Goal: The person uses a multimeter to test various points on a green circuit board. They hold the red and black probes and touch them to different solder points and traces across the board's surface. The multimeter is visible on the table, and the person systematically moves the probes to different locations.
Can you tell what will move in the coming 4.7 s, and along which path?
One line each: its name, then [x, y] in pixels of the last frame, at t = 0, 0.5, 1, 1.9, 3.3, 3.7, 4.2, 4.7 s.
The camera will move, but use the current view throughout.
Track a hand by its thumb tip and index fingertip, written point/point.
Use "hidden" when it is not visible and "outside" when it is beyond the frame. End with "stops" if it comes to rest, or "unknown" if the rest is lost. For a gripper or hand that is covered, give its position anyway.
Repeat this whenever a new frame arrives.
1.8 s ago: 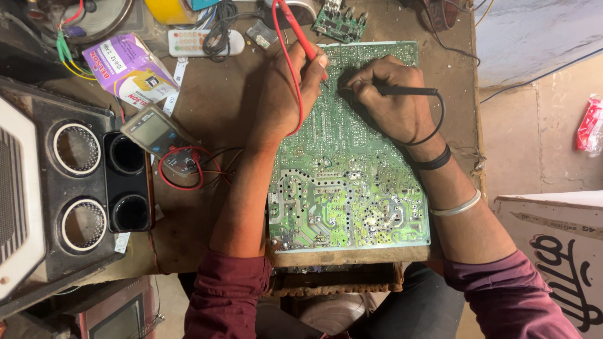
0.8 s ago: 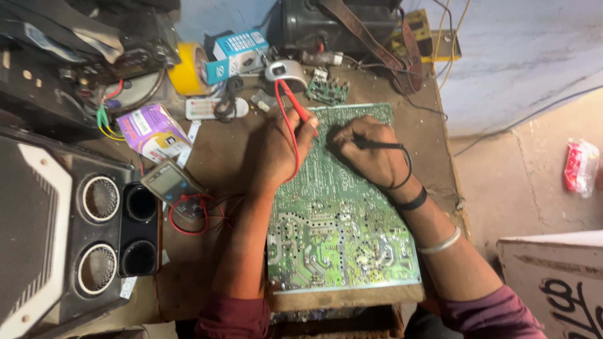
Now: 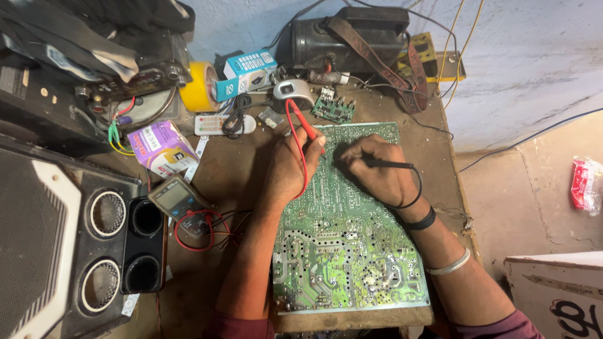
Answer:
red multimeter probe: [305, 124] [305, 124] [304, 123] [297, 123] [294, 140] [291, 140] [282, 124] [280, 125]
black multimeter probe: [379, 163] [380, 159] [378, 160] [372, 155] [364, 185] [372, 168] [392, 131] [387, 135]
left hand: [322, 137]/[319, 137] [324, 135]/[320, 136] [323, 134]/[319, 136] [316, 130]/[316, 129] [331, 149]/[330, 154] [327, 144]/[328, 148] [294, 121]/[301, 116] [294, 124]/[304, 127]
right hand: [351, 161]/[347, 158] [352, 155]/[348, 151] [351, 156]/[347, 152] [350, 152]/[354, 138] [339, 161]/[342, 163] [343, 158]/[359, 151] [368, 129]/[368, 122] [372, 141]/[362, 141]

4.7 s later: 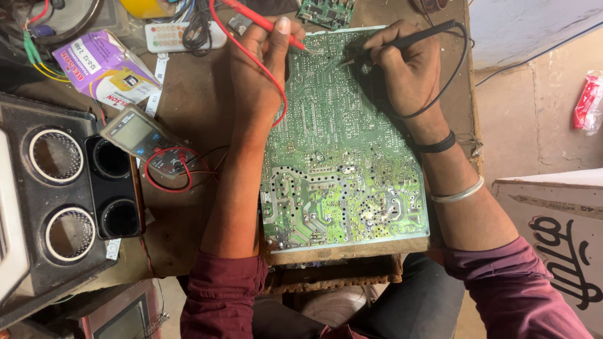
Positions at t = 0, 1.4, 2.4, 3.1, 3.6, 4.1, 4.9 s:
red multimeter probe: [264, 24] [303, 39] [300, 36] [299, 36] [298, 36] stops
left hand: [284, 22]/[297, 29] [323, 44]/[322, 43] [322, 40]/[323, 43] [321, 40]/[322, 42] [319, 40]/[320, 44] [318, 43]/[319, 45] [320, 46]/[321, 46]
right hand: [386, 50]/[371, 50] [374, 48]/[365, 42] [374, 50]/[371, 46] [370, 50]/[366, 45] [387, 46]/[376, 45] [383, 54]/[372, 54] [379, 56]/[369, 56]

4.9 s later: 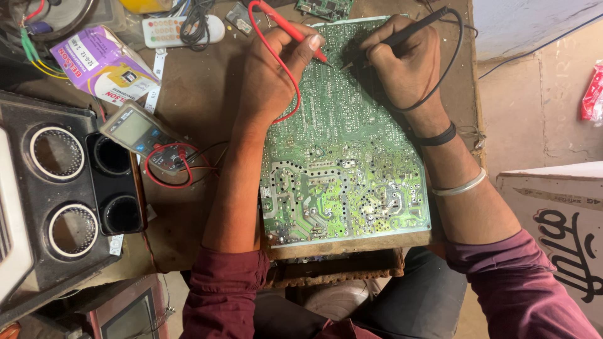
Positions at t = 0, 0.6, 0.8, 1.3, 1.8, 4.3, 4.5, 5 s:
left hand: [317, 39]/[319, 39] [319, 42]/[319, 42] [319, 42]/[319, 42] [317, 43]/[319, 42] [316, 41]/[317, 42] [305, 42]/[281, 69] [306, 43]/[280, 72] [286, 57]/[274, 66]
right hand: [378, 48]/[368, 49] [377, 46]/[369, 49] [382, 48]/[370, 46] [388, 33]/[378, 41] [395, 40]/[389, 55] unknown

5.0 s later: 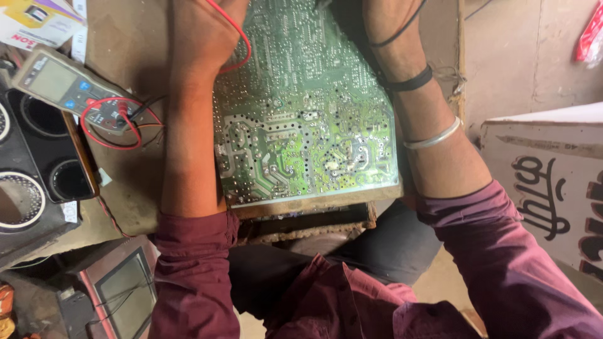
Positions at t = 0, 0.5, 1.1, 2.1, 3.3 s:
left hand: outside/[230, 4] outside outside outside outside

